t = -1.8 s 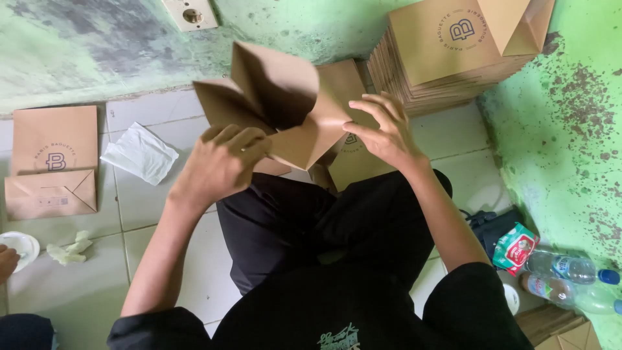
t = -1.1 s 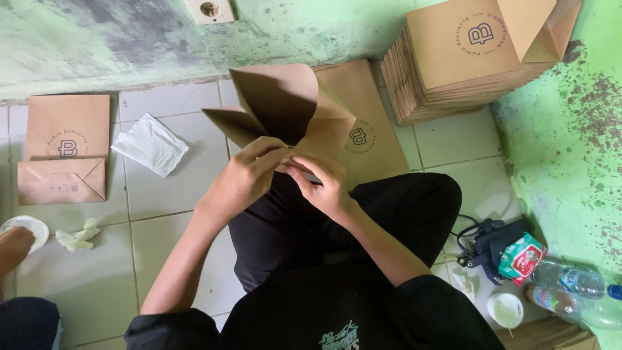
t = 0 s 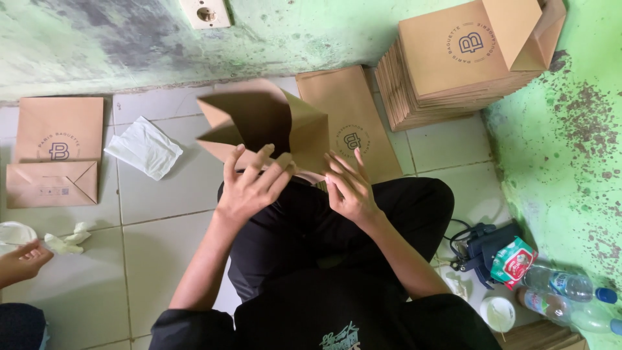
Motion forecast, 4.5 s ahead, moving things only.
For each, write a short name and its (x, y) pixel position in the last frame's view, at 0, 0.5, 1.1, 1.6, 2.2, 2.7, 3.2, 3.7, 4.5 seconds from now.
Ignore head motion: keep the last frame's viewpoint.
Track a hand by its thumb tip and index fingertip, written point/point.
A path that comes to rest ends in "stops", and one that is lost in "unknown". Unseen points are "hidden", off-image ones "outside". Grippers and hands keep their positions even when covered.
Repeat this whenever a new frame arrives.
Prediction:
brown paper bag with logo: (269, 129) (280, 122) (356, 120) (346, 140) (343, 140) (337, 139) (333, 135) (331, 143) (361, 138)
left hand: (291, 160)/(282, 171) (299, 175)/(285, 200) (297, 155)/(299, 157) (353, 182)/(335, 179) (347, 174)/(338, 176) (327, 177)/(326, 187) (315, 169)/(319, 178) (277, 129)/(280, 133) (360, 203)/(353, 197)
right hand: (328, 174)/(324, 174) (326, 171)/(319, 171) (334, 196)/(333, 170) (352, 173)/(350, 167) (357, 175)/(351, 174) (348, 178)/(341, 177) (369, 174)/(396, 182) (364, 200)/(369, 195) (379, 188)/(371, 192)

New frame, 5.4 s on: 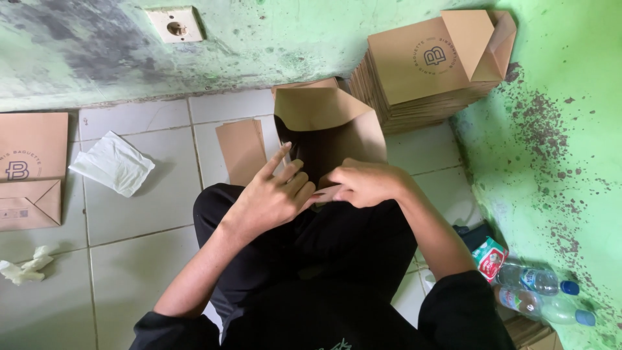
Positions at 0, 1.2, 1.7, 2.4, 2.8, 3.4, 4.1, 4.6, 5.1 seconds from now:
brown paper bag with logo: (328, 141) (324, 150) (315, 146) (311, 141) (321, 140) (311, 139) (289, 144) (289, 146) (274, 141)
left hand: (321, 194)/(298, 191) (307, 198)/(301, 176) (296, 195)/(297, 188) (291, 189)/(290, 188) (289, 190)/(297, 192) (286, 198)/(291, 195) (304, 207)/(304, 210) (279, 183)/(273, 176) (259, 190)/(270, 192)
right hand: (337, 198)/(346, 199) (357, 188)/(355, 170) (334, 202)/(339, 187) (334, 197)/(336, 188) (337, 195)/(336, 192) (336, 188)/(337, 186) (363, 174)/(357, 174) (324, 194)/(316, 195) (282, 197)/(286, 181)

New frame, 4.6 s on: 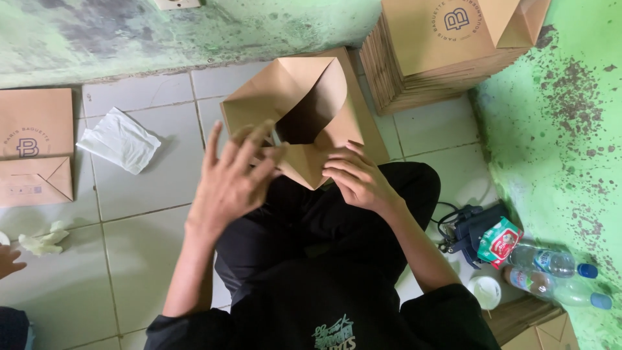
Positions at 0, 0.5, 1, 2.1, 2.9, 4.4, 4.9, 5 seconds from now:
brown paper bag with logo: (294, 122) (277, 117) (270, 112) (283, 112) (320, 126) (321, 129) (334, 128) (325, 128)
left hand: (282, 162)/(276, 154) (262, 169)/(273, 171) (264, 167)/(272, 175) (289, 175)/(281, 184) (334, 174)/(321, 168) (327, 172)/(320, 171) (335, 166)/(330, 111) (342, 167)/(346, 112)
right hand: (331, 173)/(323, 174) (286, 176)/(290, 160) (282, 176)/(280, 173) (300, 189)/(293, 189) (339, 158)/(340, 161) (356, 175)/(380, 174) (379, 179)/(413, 171) (387, 174)/(411, 161)

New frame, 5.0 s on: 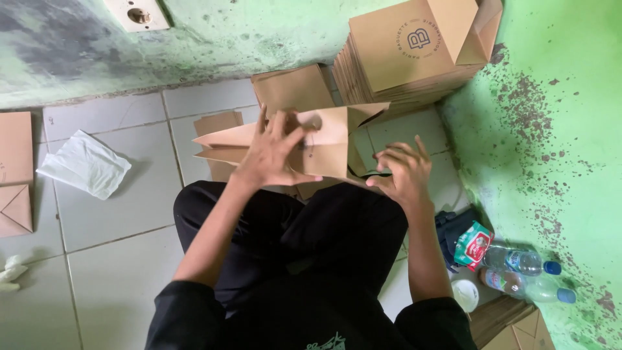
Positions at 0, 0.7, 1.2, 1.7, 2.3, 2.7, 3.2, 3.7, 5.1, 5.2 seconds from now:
brown paper bag with logo: (299, 143) (272, 160) (271, 165) (272, 164) (271, 163) (271, 165) (269, 167) (272, 166) (296, 103) (300, 118)
left hand: (318, 181)/(319, 127) (310, 196)/(319, 144) (313, 203)/(321, 155) (301, 198)/(306, 140) (296, 192)/(301, 146) (303, 196)/(303, 149) (299, 198)/(302, 149) (303, 179)/(305, 160) (294, 220)/(293, 170) (282, 205)/(291, 175)
right hand: (361, 186)/(383, 171) (329, 163)/(332, 158) (338, 145)/(338, 144) (321, 171)/(332, 187) (319, 176)/(330, 186) (326, 176)/(318, 165) (322, 180)/(330, 194) (315, 183)/(330, 155) (373, 124)/(371, 112) (365, 131)/(360, 125)

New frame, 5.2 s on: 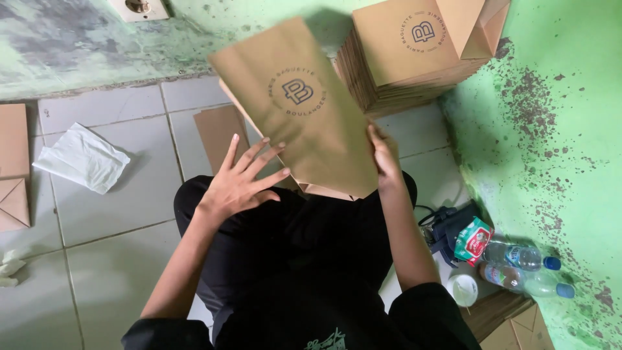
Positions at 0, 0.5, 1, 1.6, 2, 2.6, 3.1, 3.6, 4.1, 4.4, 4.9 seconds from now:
brown paper bag with logo: (303, 112) (293, 131) (258, 166) (271, 168) (270, 167) (271, 174) (273, 178) (274, 171) (312, 97) (306, 126) (298, 132)
left hand: (285, 200)/(295, 171) (277, 179)/(295, 172) (292, 191)/(302, 148) (309, 201)/(309, 139) (309, 200)/(307, 143) (321, 188)/(319, 169) (317, 174)/(311, 179) (307, 173)/(316, 171) (290, 173)/(286, 149) (276, 157)/(267, 142) (247, 170)/(247, 133)
right hand: (369, 125)/(364, 120) (359, 135)/(357, 129) (391, 132)/(385, 132) (322, 172)/(328, 184) (323, 173)/(325, 165) (321, 180)/(326, 170) (322, 180)/(324, 178) (326, 172)/(318, 169) (366, 144)/(360, 140) (285, 213)/(283, 201) (341, 174)/(346, 129)

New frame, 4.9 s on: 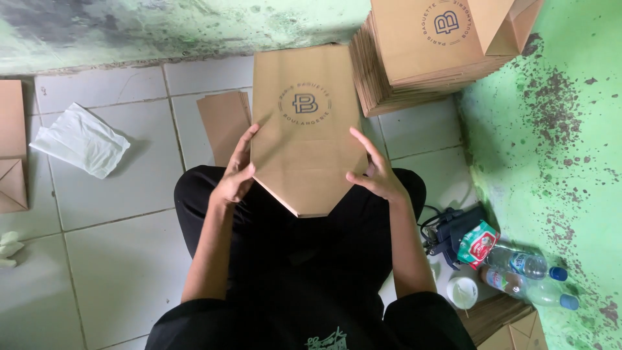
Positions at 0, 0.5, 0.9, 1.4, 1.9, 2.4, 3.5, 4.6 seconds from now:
brown paper bag with logo: (305, 128) (302, 157) (302, 157) (317, 100) (321, 85) (311, 112) stops
left hand: (250, 165)/(252, 125) (256, 155)/(260, 149) (256, 150)/(252, 148) (270, 136)/(256, 131) (285, 109)/(278, 106) (291, 134)/(294, 108) (318, 135)/(295, 119) (299, 146)/(300, 126)
right hand: (348, 175)/(356, 127) (342, 161)/(346, 149) (345, 147)/(347, 153) (358, 129)/(368, 155) (365, 106)/(363, 100) (339, 132)/(332, 112) (329, 116)/(321, 96) (305, 139)/(297, 119)

